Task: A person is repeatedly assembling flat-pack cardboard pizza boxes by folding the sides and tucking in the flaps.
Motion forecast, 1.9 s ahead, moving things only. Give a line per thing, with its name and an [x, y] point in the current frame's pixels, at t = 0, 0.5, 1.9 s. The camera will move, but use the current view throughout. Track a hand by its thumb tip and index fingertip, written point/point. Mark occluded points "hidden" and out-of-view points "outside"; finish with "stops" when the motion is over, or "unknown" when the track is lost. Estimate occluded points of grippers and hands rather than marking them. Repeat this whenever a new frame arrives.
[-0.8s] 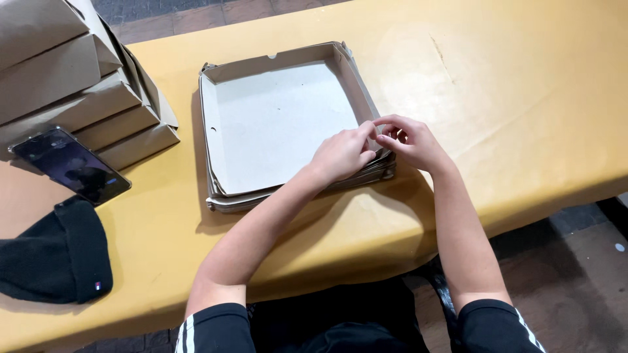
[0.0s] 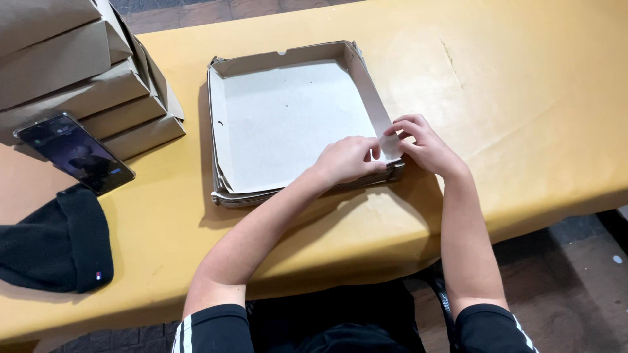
left hand: [381, 166]/[374, 158] [386, 178]/[376, 144] [275, 181]/[246, 155]
right hand: [400, 143]/[386, 132] [394, 150]/[392, 133] [371, 170]/[368, 163]

